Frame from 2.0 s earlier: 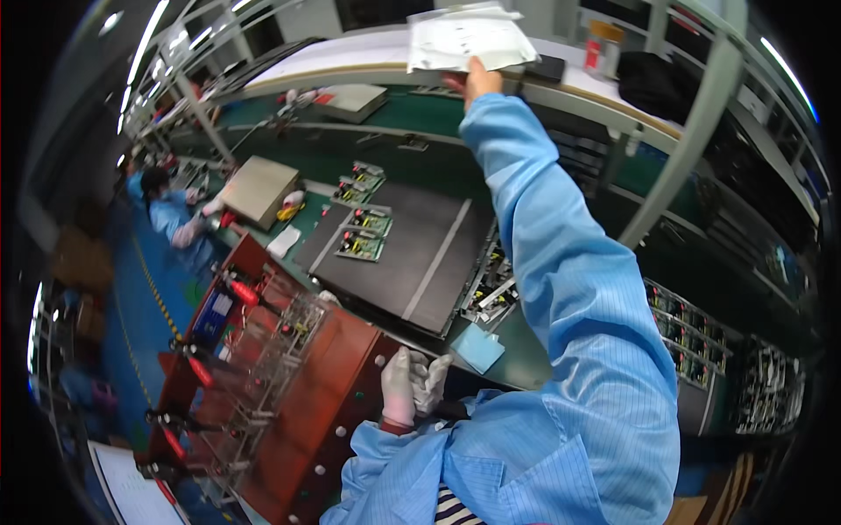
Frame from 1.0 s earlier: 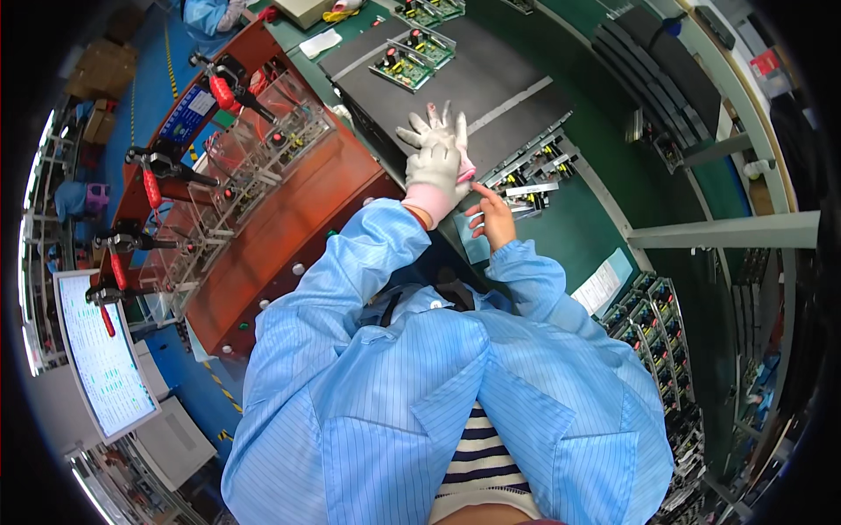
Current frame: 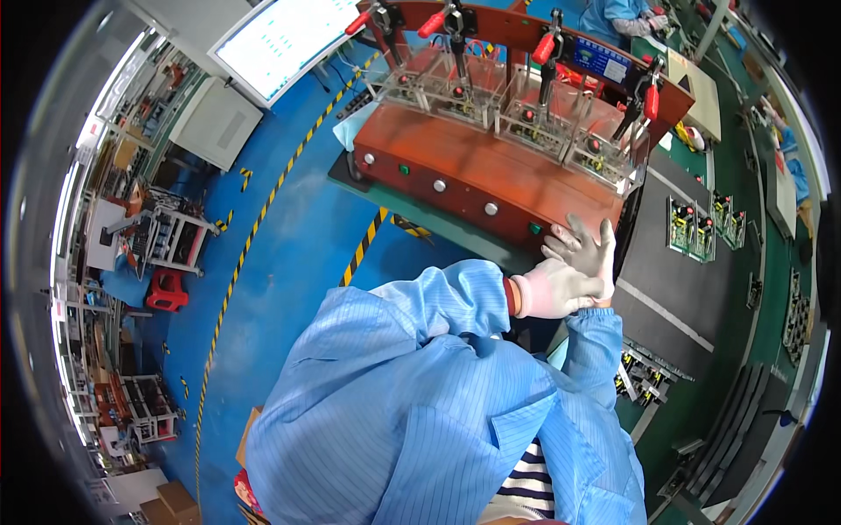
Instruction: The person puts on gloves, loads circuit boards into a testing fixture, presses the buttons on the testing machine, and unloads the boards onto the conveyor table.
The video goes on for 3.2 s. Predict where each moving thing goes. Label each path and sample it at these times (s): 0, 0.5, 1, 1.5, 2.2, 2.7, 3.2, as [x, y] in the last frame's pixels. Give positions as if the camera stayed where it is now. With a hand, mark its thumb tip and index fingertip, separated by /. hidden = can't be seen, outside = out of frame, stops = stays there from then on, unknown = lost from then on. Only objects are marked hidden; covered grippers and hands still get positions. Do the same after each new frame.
left hand: [589, 303]/[584, 295] [573, 314]/[570, 317] [544, 334]/[544, 335] [506, 308]/[503, 307] [415, 151]/[424, 143] [430, 178]/[463, 150] [428, 153]/[423, 160]
right hand: [598, 226]/[567, 217] [577, 248]/[546, 242] [579, 237]/[562, 219] [534, 238]/[528, 240] [403, 170]/[413, 151] [393, 191]/[385, 152] [476, 167]/[475, 168]

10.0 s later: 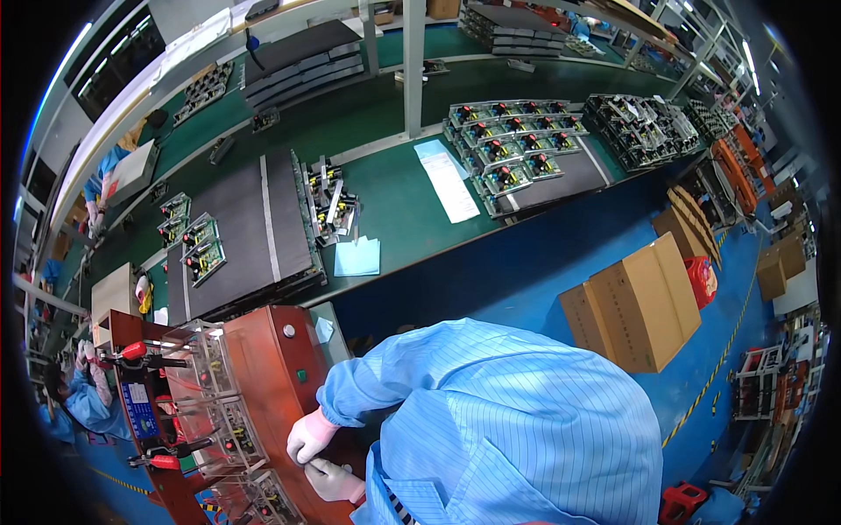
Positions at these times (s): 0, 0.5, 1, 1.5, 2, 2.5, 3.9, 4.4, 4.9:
left hand: [312, 461]/[318, 464] [310, 458]/[315, 462] [311, 458]/[315, 460] [312, 457]/[309, 458] [344, 431]/[359, 440] [377, 400]/[383, 402] [385, 312]/[383, 316] [389, 250]/[390, 257] [388, 245]/[389, 252]
right hand: [303, 460]/[304, 463] [301, 456]/[302, 461] [315, 455]/[310, 459] [326, 445]/[322, 449] [383, 287]/[376, 285] [430, 237]/[424, 227] [429, 241]/[422, 232] [427, 246]/[419, 238] [426, 247]/[419, 243]

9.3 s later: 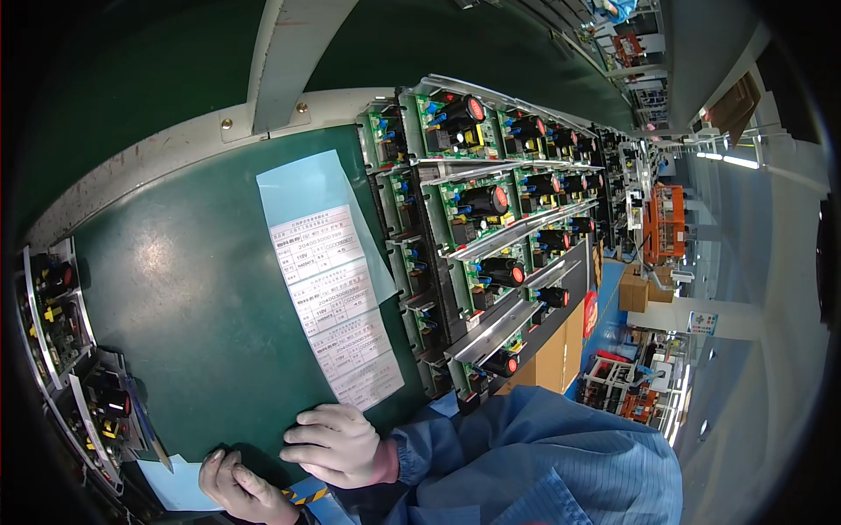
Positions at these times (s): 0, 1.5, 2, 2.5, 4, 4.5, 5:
left hand: [235, 468]/[233, 455] [234, 462]/[231, 450] [236, 456]/[234, 447] [241, 453]/[237, 444] [245, 417]/[229, 406] [279, 463]/[269, 449] [250, 491]/[243, 474]

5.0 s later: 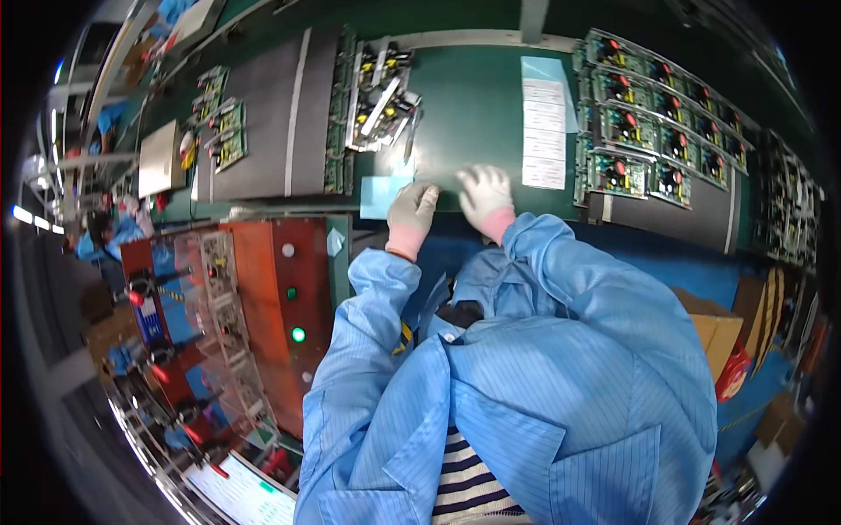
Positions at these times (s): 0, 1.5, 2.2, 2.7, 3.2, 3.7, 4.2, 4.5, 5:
red-handled toggle clamp: [217, 469] [217, 469] [217, 469] [226, 454] [190, 433] [181, 453] [181, 453] [181, 453] hidden
green circuit board in metal bracket: hidden [262, 414] [262, 414] [262, 414] [257, 405] [285, 416] [288, 402] [297, 378] [466, 253]
left hand: [432, 193]/[433, 193] [339, 364]/[335, 358] [324, 389]/[296, 386] [315, 384]/[289, 386] [268, 390]/[255, 391] [291, 412]/[283, 407] [295, 400]/[291, 394] [300, 371]/[301, 365] [339, 316]/[349, 313]
right hand: [457, 197]/[451, 178] [371, 218]/[350, 204] [245, 461]/[231, 473] [225, 459]/[220, 459] [187, 436]/[176, 430] [302, 427]/[318, 423] [299, 392]/[310, 383] [307, 359]/[316, 350] [497, 236]/[488, 239]

